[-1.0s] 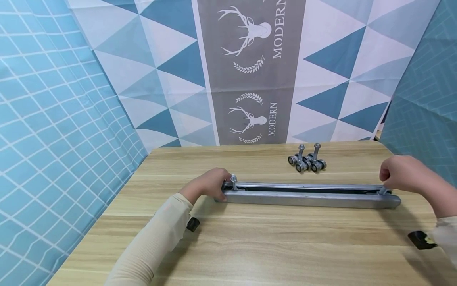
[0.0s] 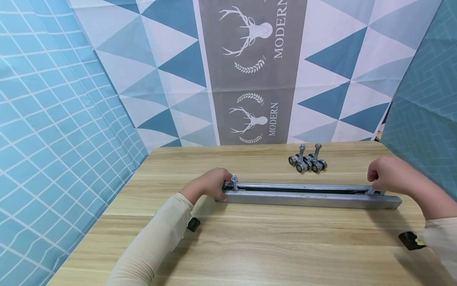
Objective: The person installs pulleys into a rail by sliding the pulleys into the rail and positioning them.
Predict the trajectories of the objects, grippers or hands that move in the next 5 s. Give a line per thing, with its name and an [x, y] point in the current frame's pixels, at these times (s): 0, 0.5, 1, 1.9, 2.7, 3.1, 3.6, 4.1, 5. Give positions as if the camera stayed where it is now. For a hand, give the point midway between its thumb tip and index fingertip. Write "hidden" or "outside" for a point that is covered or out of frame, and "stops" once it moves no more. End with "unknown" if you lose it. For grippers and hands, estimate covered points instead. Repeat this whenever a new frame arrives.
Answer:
metal four-wheel pulley with bolt: [371, 191] [365, 191] [360, 191] [349, 190] [339, 189] [335, 189] [330, 189] [325, 189] [314, 189]
right hand: [372, 184] [367, 184] [361, 184] [349, 184] [339, 185] [334, 184] [329, 184] [323, 183] [310, 183]

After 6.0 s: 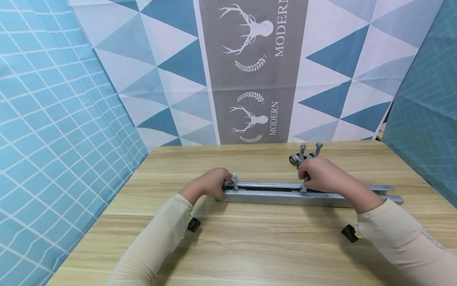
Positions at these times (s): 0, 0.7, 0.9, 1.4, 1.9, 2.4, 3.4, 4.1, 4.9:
metal four-wheel pulley with bolt: [303, 188] [295, 188] [293, 188] [287, 188] [283, 188] stops
right hand: [301, 183] [292, 183] [289, 183] [283, 182] [278, 182] [275, 181] [276, 176] [301, 156] [314, 148]

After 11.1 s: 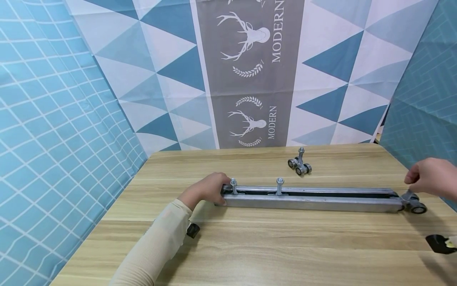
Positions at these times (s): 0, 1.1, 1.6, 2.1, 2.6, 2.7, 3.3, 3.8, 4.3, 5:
metal four-wheel pulley with bolt: hidden hidden [393, 196] [383, 194] [376, 193] [374, 193] [367, 194] [360, 193] [354, 193] [345, 193]

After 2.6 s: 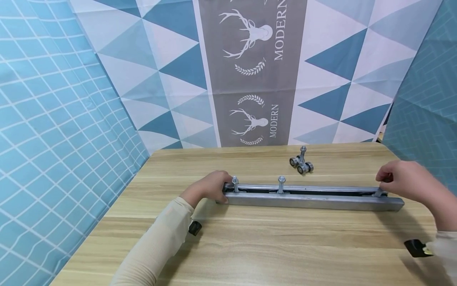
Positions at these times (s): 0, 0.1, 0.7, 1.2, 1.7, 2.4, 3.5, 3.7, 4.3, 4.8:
metal four-wheel pulley with bolt: [378, 192] [376, 192] [369, 193] [362, 192] [356, 192] [346, 192] [334, 191] [331, 191] [328, 191] [327, 191]
right hand: [379, 185] [377, 185] [369, 185] [362, 186] [355, 186] [344, 186] [331, 185] [330, 185] [326, 185] [325, 185]

